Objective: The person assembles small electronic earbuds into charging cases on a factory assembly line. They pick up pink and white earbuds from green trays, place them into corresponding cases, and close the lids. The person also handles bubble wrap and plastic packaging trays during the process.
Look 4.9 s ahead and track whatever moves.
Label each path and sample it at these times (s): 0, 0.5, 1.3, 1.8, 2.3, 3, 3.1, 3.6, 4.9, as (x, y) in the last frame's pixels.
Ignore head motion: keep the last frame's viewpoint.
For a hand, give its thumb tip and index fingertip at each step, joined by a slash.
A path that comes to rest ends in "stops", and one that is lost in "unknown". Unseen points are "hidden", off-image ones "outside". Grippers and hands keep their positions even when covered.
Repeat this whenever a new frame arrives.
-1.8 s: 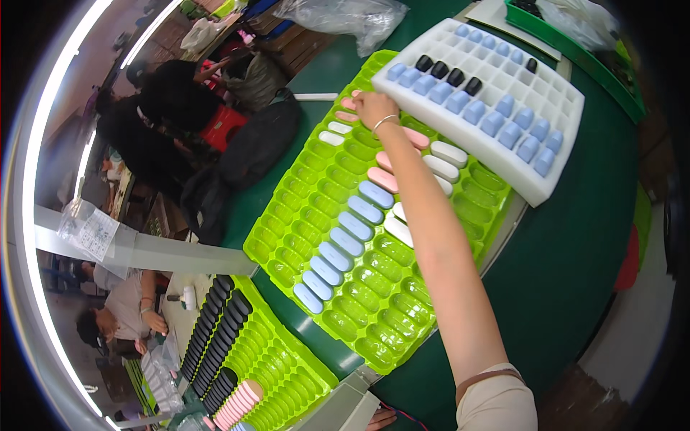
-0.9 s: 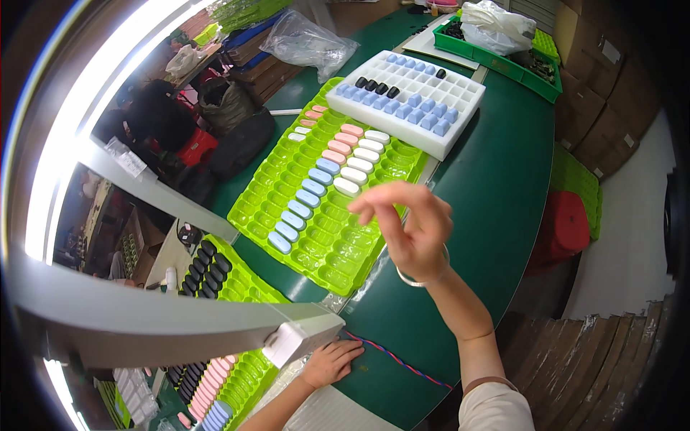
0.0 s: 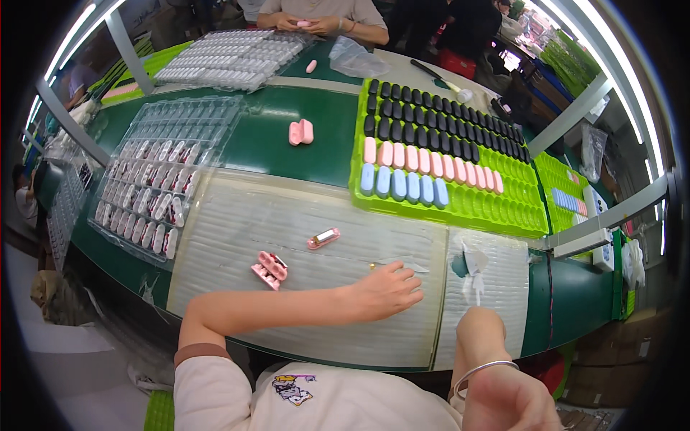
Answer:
pink charging case: (301, 133) (301, 133) (301, 133) (301, 133) (303, 132) (307, 243) (307, 244) (315, 246) (329, 261)
pink case insert with battery: (323, 238) (323, 238) (323, 238) (323, 238) (323, 238) (293, 198) (292, 197) (309, 222) (327, 267)
left hand: (405, 301)/(414, 294) (277, 202)/(281, 197) (296, 200)/(300, 197) (303, 217)/(305, 213) (299, 223)/(300, 218) (275, 213)/(273, 208) (279, 213)/(277, 206) (294, 226)/(295, 217) (307, 264)/(309, 265)
right hand: outside (331, 233)/(339, 203) unknown

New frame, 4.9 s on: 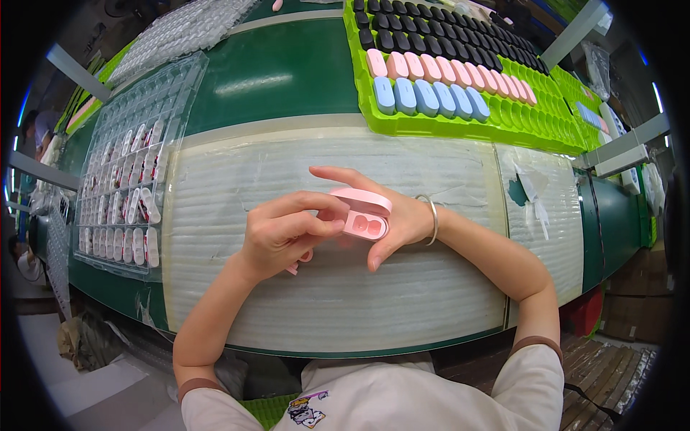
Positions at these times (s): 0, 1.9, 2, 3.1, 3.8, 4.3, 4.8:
pink charging case: (361, 214) (316, 215) (315, 216) (330, 217) (306, 194) (300, 168) (302, 161)
pink case insert with battery: (361, 224) hidden hidden hidden hidden (310, 172) hidden
left hand: (329, 226)/(333, 228) (343, 224)/(304, 222) (343, 225)/(305, 226) (346, 228)/(316, 236) (333, 208)/(305, 216) (300, 178)/(278, 151) (314, 186)/(293, 141)
right hand: (367, 274)/(314, 172) (319, 159)/(329, 185) (318, 160)/(328, 186) (358, 151)/(335, 198) (320, 152)/(320, 154) (306, 191)/(314, 114) (311, 173)/(318, 114)

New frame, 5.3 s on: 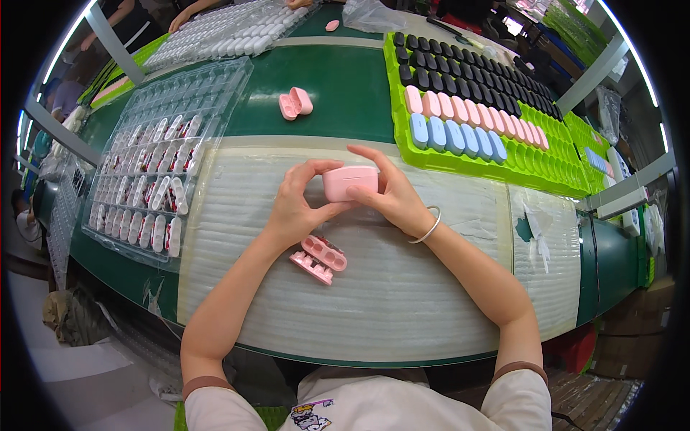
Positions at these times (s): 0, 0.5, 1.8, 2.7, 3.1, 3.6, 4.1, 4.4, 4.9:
pink charging case: (350, 183) (504, 125) (550, 140) stops
pink charging case: (295, 103) (295, 103) (371, 171) (364, 212) (360, 222) (366, 224) (370, 221) (383, 243) (384, 250)
pink case insert with battery: (325, 252) (325, 252) (325, 252) (355, 188) (349, 191) (367, 208) (374, 217) (385, 247) (388, 256)
left hand: (345, 207)/(335, 166) (324, 198)/(318, 149) (357, 189)/(355, 170) (352, 186)/(348, 183) (345, 205)/(341, 191) (351, 220)/(350, 209) (353, 229)/(357, 220) (361, 252)/(368, 246) (360, 260)/(363, 257)
right hand: (349, 192)/(351, 149) (512, 128)/(508, 116) (391, 202)/(386, 163) (367, 231)/(362, 198) (363, 241)/(359, 206) (366, 241)/(366, 198) (367, 253)/(375, 167) (391, 292)/(352, 191) (391, 306)/(349, 202)

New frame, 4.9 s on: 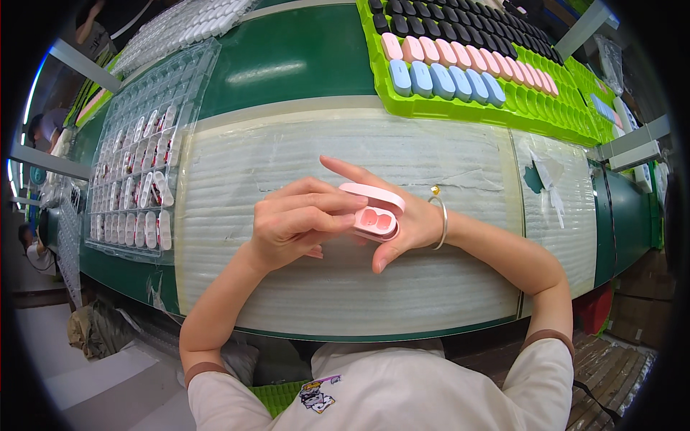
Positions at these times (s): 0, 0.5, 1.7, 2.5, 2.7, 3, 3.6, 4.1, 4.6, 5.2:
pink charging case: (373, 212) (374, 213) (314, 207) (310, 214) (313, 220) (298, 214) (314, 167) (304, 175) (312, 181) (312, 168)
pink case insert with battery: (373, 220) (374, 226) hidden hidden hidden hidden (346, 178) (336, 181) (341, 186) (339, 167)
left hand: (344, 227)/(345, 223) (339, 242)/(353, 226) (355, 208)/(325, 207) (367, 205)/(336, 213) (368, 212)/(341, 215) (363, 200)/(339, 183) (326, 174)/(311, 162) (321, 170)/(311, 139) (325, 209)/(308, 200) (330, 190)/(305, 124)
right hand: (378, 277)/(325, 165) (375, 278)/(325, 165) (345, 130)/(344, 173) (360, 141)/(358, 177) (355, 159)/(357, 183) (341, 164)/(347, 169) (343, 183)/(353, 128) (341, 198)/(337, 124) (346, 206)/(330, 160) (343, 193)/(334, 133)

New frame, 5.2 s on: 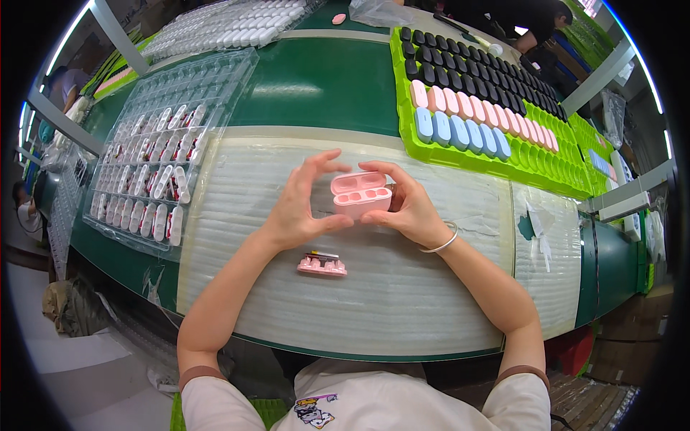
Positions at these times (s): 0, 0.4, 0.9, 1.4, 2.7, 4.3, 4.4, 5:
pink charging case: (361, 196) (358, 198) (352, 196) (523, 110) (559, 145) stops
pink case insert with battery: (322, 265) (322, 265) (322, 265) (322, 265) (342, 260) (283, 133) (294, 127) (297, 162)
left hand: (352, 217)/(338, 153) (340, 225)/(353, 186) (358, 215)/(353, 190) (326, 186)/(322, 160) (334, 175)/(340, 166) (283, 142)/(277, 124) (298, 136)/(288, 117) (298, 171)/(293, 160)
right hand: (362, 222)/(361, 166) (360, 214)/(359, 159) (346, 224)/(355, 166) (520, 109)/(536, 90) (343, 275)/(337, 245) (351, 237)/(339, 237) (361, 237)/(349, 237) (339, 255)/(320, 235)

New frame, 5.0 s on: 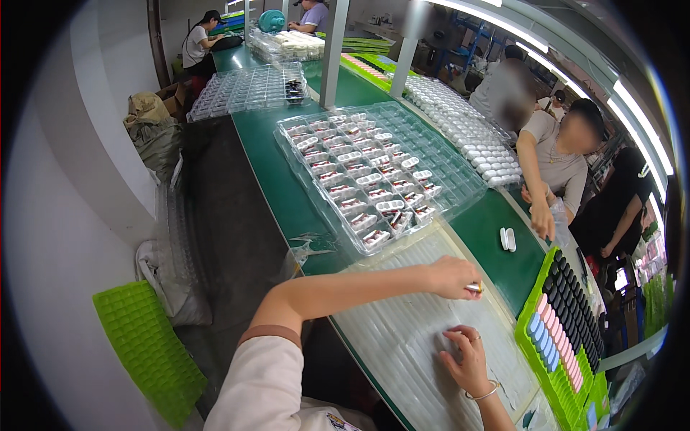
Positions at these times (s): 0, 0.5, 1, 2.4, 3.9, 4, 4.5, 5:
pink case insert with battery: (473, 288) (290, 115) (260, 105) (287, 103) stops
left hand: (470, 293)/(470, 284) (288, 119)/(286, 117) (262, 106)/(259, 106) (288, 106)/(280, 107) (283, 109)/(277, 102) (280, 108)/(275, 100) (256, 99)/(245, 89) (334, 128)/(335, 112)
right hand: (441, 355)/(446, 336) (375, 292)/(388, 260) (373, 289)/(383, 261) (387, 301)/(399, 274) (382, 297)/(390, 273) (381, 292)/(389, 269) (372, 279)/(382, 255) (373, 274)/(384, 256)

